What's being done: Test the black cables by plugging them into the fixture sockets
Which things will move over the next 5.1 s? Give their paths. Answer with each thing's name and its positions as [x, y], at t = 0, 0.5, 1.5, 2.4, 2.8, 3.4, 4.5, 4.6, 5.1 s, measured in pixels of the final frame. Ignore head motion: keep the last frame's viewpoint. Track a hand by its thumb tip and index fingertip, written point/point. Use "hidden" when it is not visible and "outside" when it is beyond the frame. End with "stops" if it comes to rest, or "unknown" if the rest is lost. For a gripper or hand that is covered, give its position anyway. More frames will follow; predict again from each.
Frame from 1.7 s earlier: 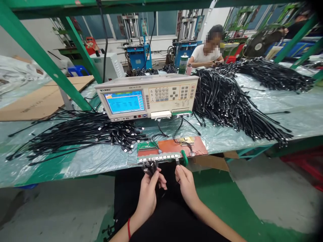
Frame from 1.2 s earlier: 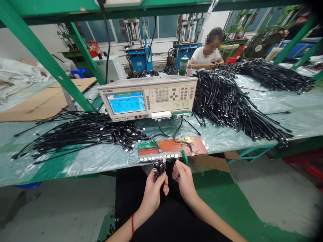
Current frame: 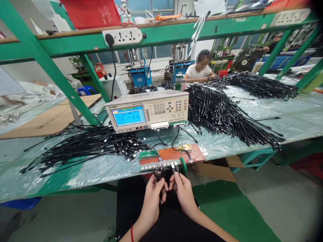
bunch of black cables: [159, 175] [165, 175] [163, 177] [163, 179] [163, 179] [163, 180] [161, 183] stops
left hand: [166, 177]/[164, 181] [170, 178]/[169, 180] [164, 178]/[164, 181] [163, 179]/[163, 182] [161, 179]/[163, 180] [160, 180]/[159, 183] [155, 180]/[157, 189] stops
right hand: [175, 172]/[170, 181] [175, 170]/[171, 180] [168, 173]/[168, 178] [165, 176]/[163, 178] [163, 177]/[164, 181] [164, 174]/[168, 187] [158, 175]/[162, 183] [158, 175]/[162, 182] [160, 171]/[164, 183]

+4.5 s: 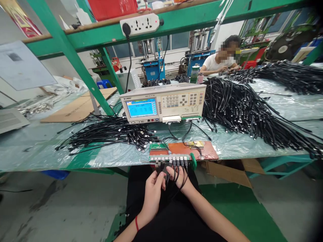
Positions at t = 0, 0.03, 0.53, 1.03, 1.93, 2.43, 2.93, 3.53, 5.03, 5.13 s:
left hand: [163, 171]/[165, 179] [163, 171]/[165, 179] [163, 171]/[163, 178] [162, 170]/[164, 176] [152, 170]/[156, 177] [156, 169]/[159, 175] [160, 170]/[161, 174] [158, 172]/[160, 171] [156, 173]/[156, 178] [154, 172]/[155, 177]

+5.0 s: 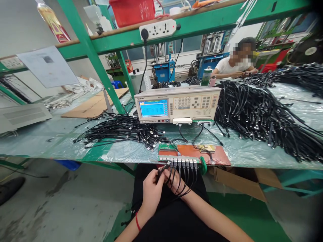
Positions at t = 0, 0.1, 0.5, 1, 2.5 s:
left hand: [165, 172]/[164, 178] [163, 172]/[163, 176] [152, 169]/[159, 170] [163, 168]/[162, 175] [161, 166]/[161, 173]

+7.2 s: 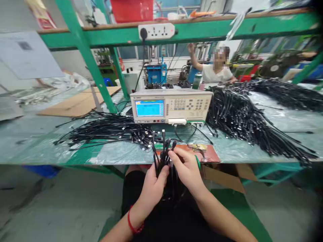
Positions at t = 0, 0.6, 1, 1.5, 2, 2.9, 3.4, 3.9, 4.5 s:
bunch of black cables: [164, 161] [138, 162] [144, 166] [140, 167] [123, 172] [136, 184] [172, 171] [177, 172] [169, 170]
single black cable: hidden [211, 179] [200, 198] [200, 197] [200, 195] [224, 197] [215, 201] [221, 206] [214, 204]
left hand: [168, 165]/[167, 165] [146, 158]/[148, 162] [154, 167]/[156, 172] [152, 169]/[149, 172] [128, 165]/[129, 171] [149, 188]/[156, 185] [179, 171]/[179, 174] [188, 176]/[184, 174] [178, 172]/[179, 178]
right hand: [169, 151]/[169, 162] [234, 149]/[230, 161] [206, 166]/[206, 179] [207, 167]/[207, 180] [208, 165]/[209, 178] [153, 212]/[153, 209] [209, 166]/[211, 172] [211, 169]/[209, 178] [216, 165]/[213, 171]

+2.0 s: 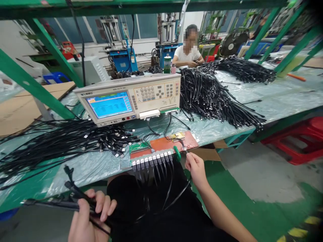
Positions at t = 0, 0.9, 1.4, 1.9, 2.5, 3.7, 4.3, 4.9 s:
bunch of black cables: [83, 200] [101, 214] [151, 174] [157, 171] [147, 174] [160, 170] [162, 167] [165, 167]
single black cable: [183, 190] [204, 198] [198, 191] [203, 199] [197, 199] hidden hidden hidden
left hand: [89, 190]/[95, 194] [110, 227]/[124, 212] [157, 173]/[159, 173] [169, 173]/[166, 170] [157, 173]/[160, 178] [170, 174]/[169, 176] [173, 173]/[171, 174] [176, 174]/[174, 178]
right hand: [188, 152]/[191, 165] [136, 229]/[136, 224] [189, 153]/[191, 158] [190, 159]/[190, 167] [194, 153]/[193, 159] [189, 148]/[185, 155] [187, 149]/[183, 155] [186, 149]/[186, 158]

